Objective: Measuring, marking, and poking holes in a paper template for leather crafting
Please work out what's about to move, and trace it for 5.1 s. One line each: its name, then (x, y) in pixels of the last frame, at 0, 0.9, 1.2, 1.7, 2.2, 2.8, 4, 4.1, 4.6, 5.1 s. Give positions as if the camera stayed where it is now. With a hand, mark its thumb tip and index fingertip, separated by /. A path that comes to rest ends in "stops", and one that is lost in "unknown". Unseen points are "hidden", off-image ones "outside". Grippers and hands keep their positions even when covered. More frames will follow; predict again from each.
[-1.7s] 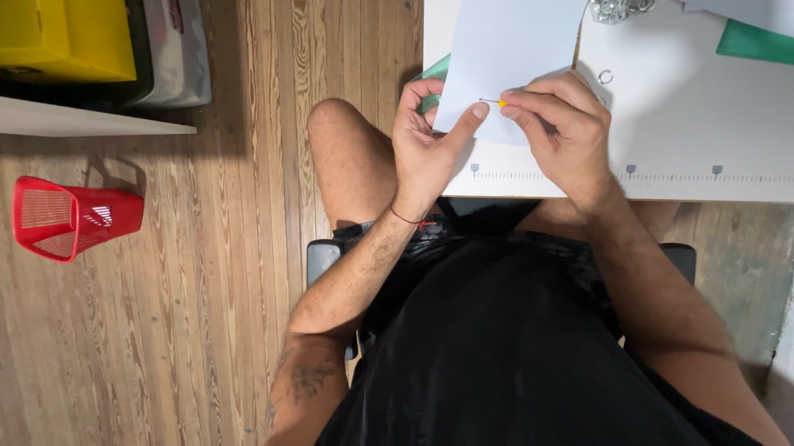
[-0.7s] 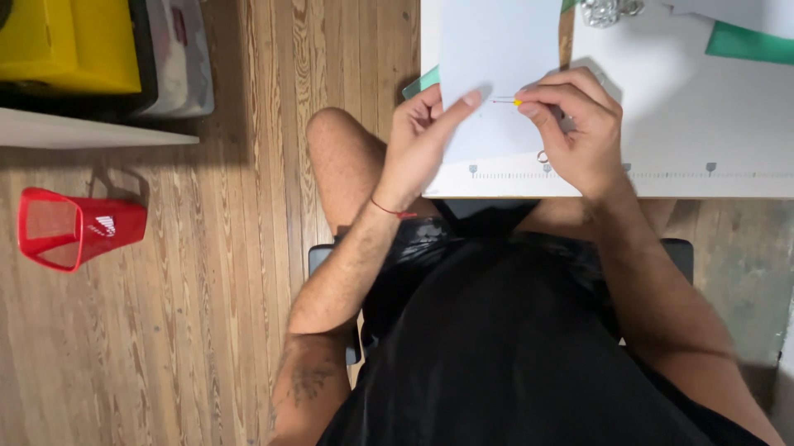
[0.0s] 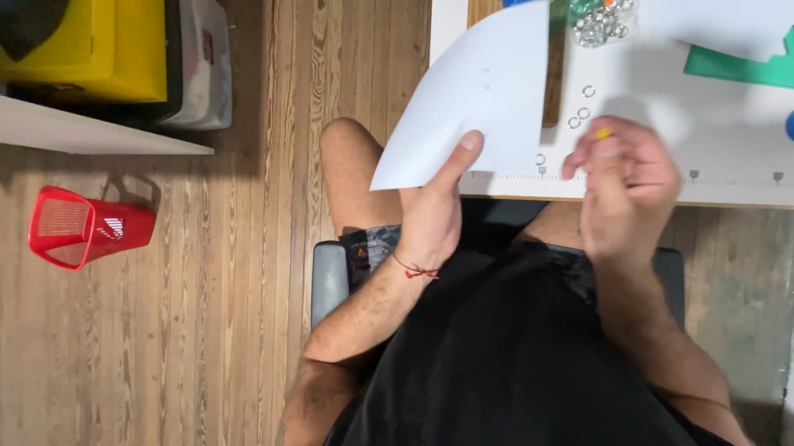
white paper template: (478, 99) (508, 112) (506, 113) (502, 114) (504, 116) (505, 107) (521, 141) (510, 139) (519, 108) (533, 110)
yellow seam ripper: (603, 133) (525, 178) (521, 177) (517, 174) (518, 173) (561, 180) (585, 83) (631, 80) (568, 122) (564, 127)
left hand: (473, 140)/(443, 101) (512, 167)/(508, 146) (508, 166)/(505, 155) (501, 159)/(507, 160) (501, 162)/(507, 163) (504, 159)/(474, 126) (500, 139)/(511, 126) (493, 132)/(503, 121) (488, 134)/(502, 125) (496, 139)/(511, 142)
right hand: (598, 140)/(591, 127) (533, 184)/(528, 169) (528, 182)/(522, 168) (522, 179)/(517, 165) (525, 179)/(519, 166) (561, 183)/(549, 184) (599, 82)/(583, 81) (648, 80)/(631, 78) (590, 119)/(570, 117) (589, 125)/(574, 124)

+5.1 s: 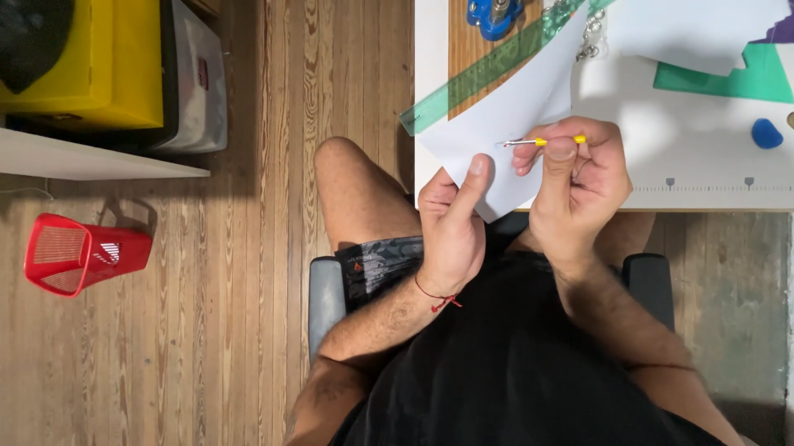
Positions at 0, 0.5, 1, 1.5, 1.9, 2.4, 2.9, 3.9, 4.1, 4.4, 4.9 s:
white paper template: (511, 126) (512, 127) (515, 130) (509, 145) (504, 151) (497, 154) (498, 158) (484, 128) (499, 129) (502, 159) (505, 163)
yellow seam ripper: (541, 141) (539, 145) (531, 145) (534, 144) (531, 144) (520, 141) (518, 142) (560, 142) (612, 132) (585, 141) (523, 126)
left hand: (479, 154)/(493, 156) (476, 159)/(486, 157) (470, 159)/(484, 158) (472, 156)/(485, 154) (472, 165)/(485, 160) (483, 147)/(496, 149) (484, 149)/(496, 163) (461, 138)/(476, 126) (460, 137)/(468, 117) (480, 127)/(495, 144) (489, 132)/(466, 176)
right hand: (563, 139)/(551, 138) (560, 141)/(550, 141) (547, 134)/(534, 139) (553, 123)/(531, 142) (547, 119)/(528, 142) (531, 118)/(520, 134) (523, 120)/(517, 138) (573, 131)/(565, 139) (645, 103)/(621, 127) (594, 111)/(585, 125) (525, 102)/(525, 115)

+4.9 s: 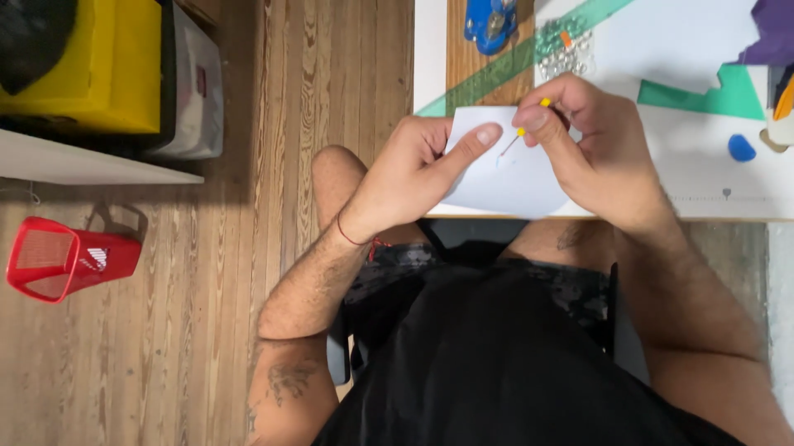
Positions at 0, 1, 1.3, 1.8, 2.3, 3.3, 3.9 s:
white paper template: (506, 164) (494, 168) (495, 180) (485, 191) (486, 200) (485, 200) (507, 158)
yellow seam ripper: (522, 131) (522, 137) (522, 137) (517, 144) (513, 151) (512, 156) (530, 147)
left hand: (492, 134)/(469, 176) (490, 129)/(461, 172) (495, 137)/(467, 174) (495, 140)/(484, 167) (491, 140)/(464, 177) (499, 137)/(517, 128) (483, 161)/(487, 155)
right hand: (525, 108)/(524, 121) (526, 113)/(525, 126) (525, 108)/(523, 126) (520, 116)/(517, 138) (513, 126)/(515, 145) (517, 144)/(514, 141) (538, 127)/(526, 131)

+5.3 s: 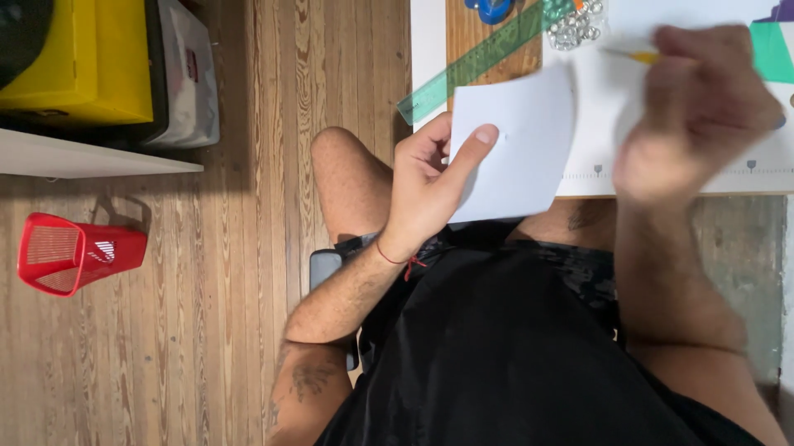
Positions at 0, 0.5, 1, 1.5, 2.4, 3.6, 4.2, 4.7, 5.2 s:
white paper template: (512, 145) (497, 85) (506, 85) (518, 85) (450, 119) (452, 167) (449, 168) (482, 155) (504, 159)
yellow seam ripper: (644, 57) (523, 129) (517, 131) (513, 131) (669, 118) (702, 96) stops
metal eyelet: hidden hidden hidden hidden hidden hidden (595, 47) (602, 85) hidden
left hand: (486, 133)/(489, 141) (479, 112)/(480, 114) (492, 118)/(483, 125) (487, 121)/(488, 140) (422, 123)/(415, 103) (426, 158)/(415, 153) (429, 156)/(418, 150) (452, 147)/(462, 135) (500, 159)/(459, 109)
right hand: (666, 48)/(667, 29) (528, 137)/(534, 123) (526, 134)/(525, 121) (520, 134)/(517, 124) (678, 128)/(675, 121) (587, 41)/(588, 40) (592, 47)/(594, 42) (607, 89)/(620, 66) (532, 171)/(531, 155)

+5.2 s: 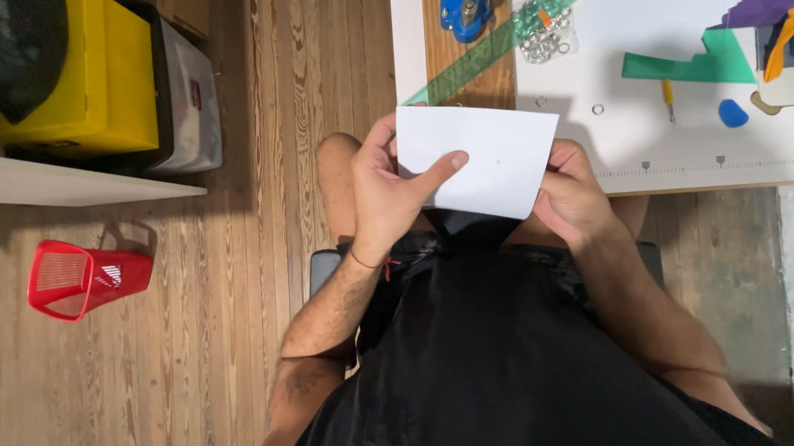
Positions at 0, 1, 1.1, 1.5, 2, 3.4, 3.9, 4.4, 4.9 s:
white paper template: (478, 159) (478, 158) (477, 162) (481, 157) (475, 177) (466, 152) (499, 165) (477, 174) (479, 200)
metal eyelet: hidden hidden hidden hidden hidden (485, 149) (486, 166) (487, 188) (490, 206)
left hand: (470, 156)/(431, 113) (473, 148)/(441, 127) (471, 147)/(441, 124) (489, 162)/(485, 107) (472, 136)/(467, 136) (475, 156)/(460, 159) (474, 170)/(484, 160) (467, 203)/(487, 203) (455, 226)/(481, 211)
right hand: (507, 169)/(505, 155) (497, 170)/(501, 144) (494, 164)/(498, 141) (497, 150)/(493, 134) (505, 129)/(481, 133) (494, 154)/(498, 139) (491, 164)/(536, 92) (508, 199)/(503, 184) (514, 207)/(505, 202)

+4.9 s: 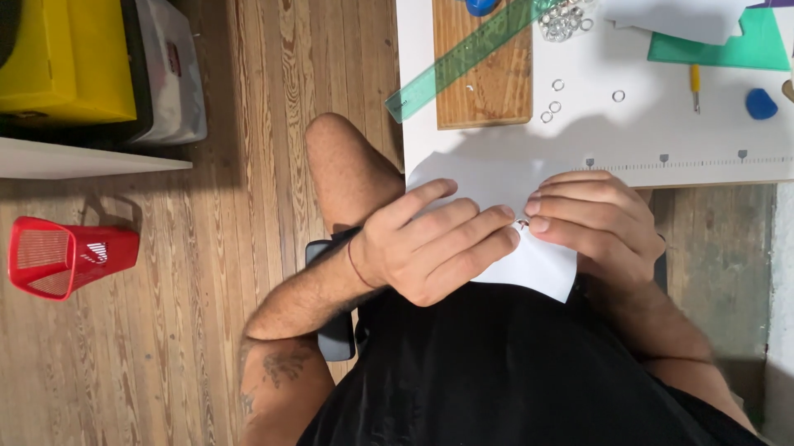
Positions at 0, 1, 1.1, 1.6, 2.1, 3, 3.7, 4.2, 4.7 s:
white paper template: (509, 217) (501, 225) (503, 231) (504, 210) (465, 149) (475, 227) (457, 26) (478, 30) (484, 26)
metal eyelet: (521, 224) (505, 241) (509, 244) (509, 237) (487, 188) (488, 213) outside hidden hidden
left hand: (483, 250)/(510, 229) (486, 260)/(485, 259) (494, 248)/(499, 246) (487, 229)/(490, 228) (466, 199)/(477, 188) (471, 209)/(460, 200) outside outside outside
right hand: (547, 227)/(536, 217) (538, 260)/(514, 246) (540, 255)/(517, 246) (537, 256)/(515, 244) (579, 226)/(509, 201) (500, 219)/(497, 217) outside outside unknown

